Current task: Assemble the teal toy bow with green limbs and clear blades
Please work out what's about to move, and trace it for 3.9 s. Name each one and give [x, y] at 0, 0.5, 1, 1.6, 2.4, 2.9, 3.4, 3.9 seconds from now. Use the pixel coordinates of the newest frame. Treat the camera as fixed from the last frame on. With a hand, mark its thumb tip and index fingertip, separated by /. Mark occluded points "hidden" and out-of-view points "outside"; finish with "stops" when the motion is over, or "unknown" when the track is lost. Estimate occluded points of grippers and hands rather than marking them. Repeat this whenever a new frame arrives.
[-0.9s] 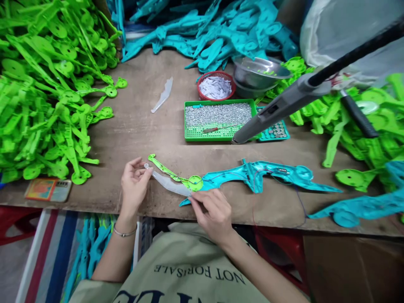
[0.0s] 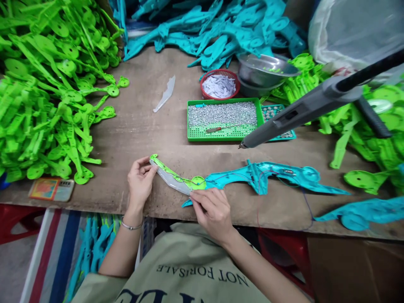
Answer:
left hand: [157, 165]/[149, 159] [158, 164]/[149, 159] [159, 165]/[150, 159] [158, 165]/[155, 158] [160, 168]/[160, 157] [158, 168]/[157, 156] [135, 124]/[137, 117] [124, 88]/[119, 88]
right hand: [193, 196]/[188, 196] [194, 193]/[191, 181] [193, 191]/[189, 189] [192, 192]/[190, 189] [193, 189]/[190, 185] [196, 190]/[192, 182] [221, 203]/[221, 197] [221, 201]/[216, 196]

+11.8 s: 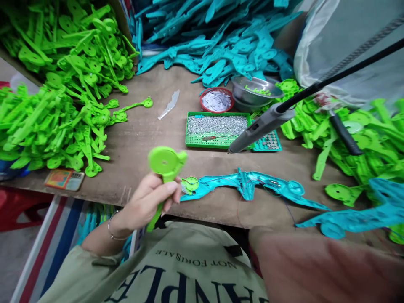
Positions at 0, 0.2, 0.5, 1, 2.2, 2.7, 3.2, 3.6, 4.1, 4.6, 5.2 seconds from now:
green limb cover: [163, 183] [179, 204] [177, 213] [182, 206] [168, 171] [171, 172] [171, 172] [171, 173] [172, 174] [175, 178] [172, 176]
left hand: [173, 182]/[175, 186] [188, 210]/[187, 213] [186, 220]/[191, 214] [159, 198]/[163, 196] [149, 155]/[152, 148] [158, 157]/[154, 150] [158, 158]/[155, 151] [157, 158]/[154, 151] [156, 155]/[156, 156] [160, 164]/[159, 161] [179, 178]/[174, 178]

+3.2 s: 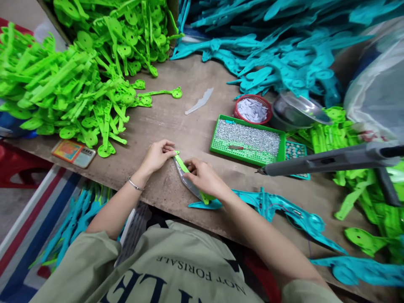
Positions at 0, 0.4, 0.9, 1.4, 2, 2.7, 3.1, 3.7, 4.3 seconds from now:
clear plastic blade: [186, 179] [184, 180] [186, 179] [186, 183] [181, 176] [181, 177] [181, 178] [183, 175] [201, 177]
green limb cover: [187, 173] [188, 174] [191, 175] [193, 181] [191, 178] [192, 179] [192, 179] [194, 177] [210, 176]
teal bow body: [264, 203] [264, 203] [264, 203] [264, 203] [264, 203] [264, 203] [264, 203] [264, 203] [289, 202]
left hand: [177, 154]/[175, 146] [177, 154]/[174, 146] [180, 152]/[176, 152] [185, 163]/[180, 158] [202, 183]/[192, 181] [203, 183]/[191, 179] [219, 202]/[205, 189] [224, 202]/[209, 190] [202, 175]/[218, 185]
right hand: [185, 174]/[183, 166] [184, 176]/[182, 164] [181, 174]/[178, 169] [181, 172]/[180, 173] [208, 194]/[204, 187] [209, 195]/[207, 191] [209, 195]/[206, 190] [212, 193]/[207, 187] [230, 186]/[220, 187]

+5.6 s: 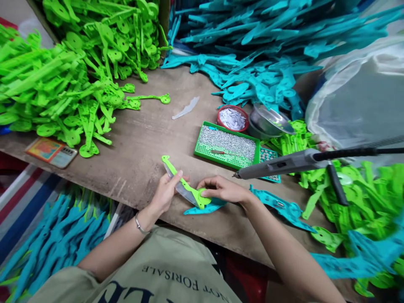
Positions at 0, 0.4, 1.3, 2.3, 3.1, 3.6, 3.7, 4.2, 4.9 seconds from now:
clear plastic blade: [183, 190] [179, 186] [182, 176] [180, 171] [180, 172] [179, 171] [178, 171] [179, 172] [182, 172]
green limb cover: [186, 186] [184, 183] [186, 174] [187, 172] [186, 172] [185, 171] [185, 171] [183, 169] [188, 172]
gray electric screwdriver: [280, 166] [280, 166] [280, 166] [279, 138] [262, 138] [249, 153] [246, 156] [229, 175] [255, 136]
left hand: [187, 173]/[183, 176] [177, 157]/[174, 162] [181, 162]/[169, 148] [201, 199]/[199, 181] [201, 200]/[201, 181] [201, 200]/[201, 182] [200, 199]/[200, 182] [198, 197]/[201, 183] [202, 199]/[204, 179]
right hand: [198, 196]/[197, 195] [198, 194]/[197, 195] [198, 183]/[196, 179] [241, 135]/[247, 132] [234, 136]/[240, 136] unknown

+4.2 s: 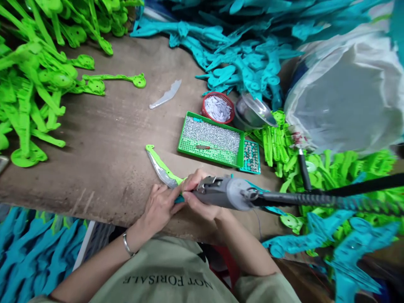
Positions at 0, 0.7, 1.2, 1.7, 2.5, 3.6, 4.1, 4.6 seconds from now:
clear plastic blade: [162, 173] [164, 174] [162, 174] [163, 173] [164, 174] [155, 164] [155, 165] [163, 174]
gray electric screwdriver: [221, 193] [243, 140] [235, 135] [230, 142] [220, 156] [231, 167] [228, 166] [217, 161]
left hand: [184, 199]/[187, 184] [188, 201]/[189, 180] [188, 201]/[189, 182] [189, 201]/[187, 182] [192, 204]/[186, 182] [168, 177]/[169, 179] [167, 178]/[168, 183] [185, 202]/[177, 189]
right hand: [181, 196]/[187, 191] [212, 134]/[217, 130] [206, 131]/[212, 129] unknown

